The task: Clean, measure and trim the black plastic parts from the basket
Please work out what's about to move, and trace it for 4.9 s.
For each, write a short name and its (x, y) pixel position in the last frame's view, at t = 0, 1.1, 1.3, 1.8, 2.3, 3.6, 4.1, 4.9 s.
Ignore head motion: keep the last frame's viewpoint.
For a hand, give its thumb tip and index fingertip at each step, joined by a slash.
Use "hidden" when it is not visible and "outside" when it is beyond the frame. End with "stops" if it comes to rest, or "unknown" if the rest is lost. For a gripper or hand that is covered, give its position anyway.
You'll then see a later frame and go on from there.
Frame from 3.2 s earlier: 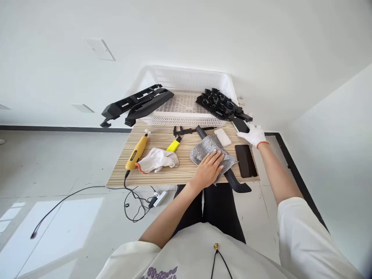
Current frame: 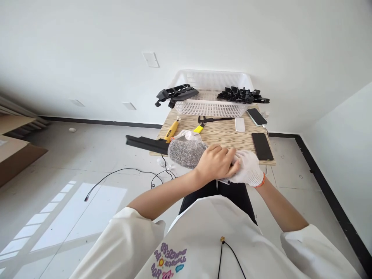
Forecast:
long black plastic trim part: (186, 153) (223, 160) (224, 160) (217, 161) (200, 134) (203, 131) (203, 142) (226, 156)
gray cleaning cloth: (187, 153) (187, 143) (188, 144) (182, 146) (202, 135) (203, 131) (194, 122) (136, 93)
left hand: (239, 158)/(230, 157) (193, 137)/(187, 146) (198, 140)/(190, 147) (216, 149)/(209, 154) (239, 162)/(231, 163) (231, 156)/(224, 160) (216, 145)/(206, 148) (84, 52)/(112, 86)
right hand: (226, 165)/(230, 163) (256, 176)/(259, 172) (255, 173)/(257, 170) (233, 170)/(236, 166) (225, 170)/(228, 176) (226, 171)/(229, 176) (229, 180)/(228, 177) (256, 188)/(253, 182)

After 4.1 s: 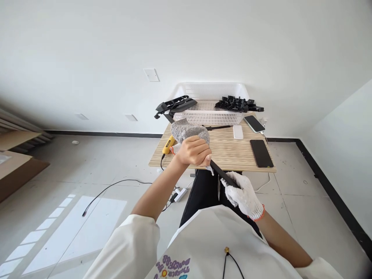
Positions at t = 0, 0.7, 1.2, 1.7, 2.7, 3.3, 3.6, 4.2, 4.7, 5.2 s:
long black plastic trim part: (201, 153) (225, 166) (219, 174) (213, 176) (231, 172) (226, 168) (225, 176) (224, 178) (217, 176) (212, 176)
gray cleaning cloth: (191, 134) (134, 110) (183, 139) (185, 141) (186, 145) (177, 117) (199, 154) (198, 161) (199, 163) (198, 167)
left hand: (212, 156)/(203, 159) (89, 79)/(113, 105) (190, 129)/(194, 135) unknown
right hand: (228, 191)/(227, 188) (257, 198)/(253, 192) (259, 206)/(257, 200) (245, 201)/(243, 192) (258, 207)/(259, 202) (253, 195)/(255, 192) (257, 205)/(255, 199) (259, 206)/(255, 199) (248, 199)/(246, 193) (238, 195)/(238, 188)

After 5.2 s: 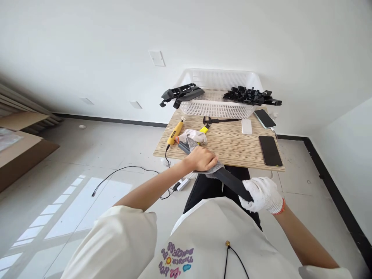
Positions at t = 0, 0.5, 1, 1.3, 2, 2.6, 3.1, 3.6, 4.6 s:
long black plastic trim part: (217, 170) (206, 163) (203, 163) (202, 163) (227, 154) (214, 155) (219, 150) (219, 151) (216, 153)
gray cleaning cloth: (203, 160) (202, 157) (198, 156) (200, 158) (221, 158) (218, 158) (227, 149) (270, 123) (253, 143)
left hand: (217, 156)/(207, 162) (221, 160)/(214, 165) (227, 164)/(218, 167) (233, 169)/(223, 173) (213, 154)/(211, 141) (207, 157)/(206, 151) (229, 157)/(227, 149) (224, 150)/(218, 149) (223, 148)/(218, 150)
right hand: (244, 191)/(245, 185) (234, 182)/(237, 178) (230, 182)/(235, 179) (231, 181)/(236, 179) (251, 159)/(248, 152) (222, 157)/(219, 145) (234, 133)/(229, 136) (244, 145)/(244, 131) (228, 156)/(242, 142)

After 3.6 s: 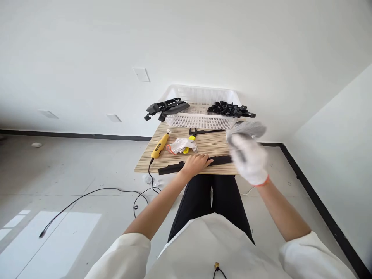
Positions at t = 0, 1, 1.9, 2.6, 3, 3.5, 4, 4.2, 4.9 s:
long black plastic trim part: (206, 161) (204, 164) (202, 163) stops
gray cleaning cloth: (246, 132) (236, 150) (236, 149) (225, 152) (226, 153) (221, 153) (231, 159) (234, 158) (235, 159)
left hand: (211, 160)/(205, 159) (210, 157)/(206, 160) (210, 156)/(205, 160) (210, 156)/(205, 159) (209, 157)/(205, 159) (209, 156)/(204, 159) (207, 159)/(202, 160) (204, 159)/(200, 159) (199, 167)/(198, 156)
right hand: (228, 153)/(227, 140) (215, 165)/(227, 151) (212, 166)/(226, 152) (208, 169)/(214, 159) (209, 171)/(215, 159) (209, 172)/(212, 158) (219, 173)/(221, 159) (224, 172)/(226, 158) (228, 169)/(228, 160)

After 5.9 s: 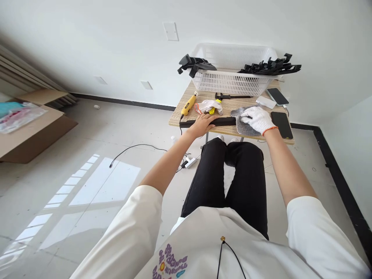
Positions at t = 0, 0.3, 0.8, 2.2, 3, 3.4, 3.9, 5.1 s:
gray cleaning cloth: (247, 122) (242, 123) (239, 123) (230, 122) (239, 125) stops
loose white work glove: (209, 106) (209, 106) (209, 106) (209, 106) (209, 106) (209, 106) (209, 106) (210, 93)
yellow utility knife: (217, 103) (217, 103) (217, 103) (217, 103) (217, 103) (217, 103) (217, 103) (224, 95)
left hand: (214, 125)/(218, 117) (215, 125)/(218, 118) (215, 126)/(219, 118) (210, 126)/(217, 118) (217, 121)/(219, 118) (220, 120)/(222, 118) (218, 118)/(222, 117) (215, 109)/(218, 104)
right hand: (241, 118)/(240, 117) (233, 121)/(235, 118) (229, 122)/(233, 118) (216, 122)/(218, 119) (233, 119)/(230, 115) (227, 121)/(228, 118) stops

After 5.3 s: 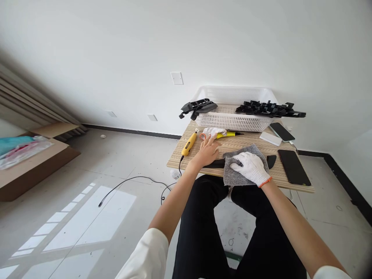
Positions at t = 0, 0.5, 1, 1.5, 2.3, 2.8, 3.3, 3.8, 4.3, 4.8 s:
long black plastic trim part: (232, 164) (231, 164) (231, 165) (237, 163) (237, 161) (243, 157) stops
gray cleaning cloth: (244, 165) (244, 166) (235, 166) (239, 165) (230, 165) (222, 166) (221, 164) stops
left hand: (216, 150)/(220, 145) (220, 169)/(222, 158) (219, 173)/(221, 159) (198, 163)/(197, 160) (200, 166)/(202, 165) (201, 167)/(205, 165) (202, 166)/(203, 166) (199, 165)/(203, 167) (199, 165)/(202, 168) (212, 166)/(212, 155)
right hand: (231, 163)/(233, 159) (232, 163)/(232, 158) (219, 164)/(223, 160) (227, 162)/(230, 158) (217, 162)/(220, 156) (208, 163)/(212, 162) (205, 165)/(211, 159) (207, 165)/(212, 154) (236, 159)/(244, 148) (255, 150)/(261, 156)

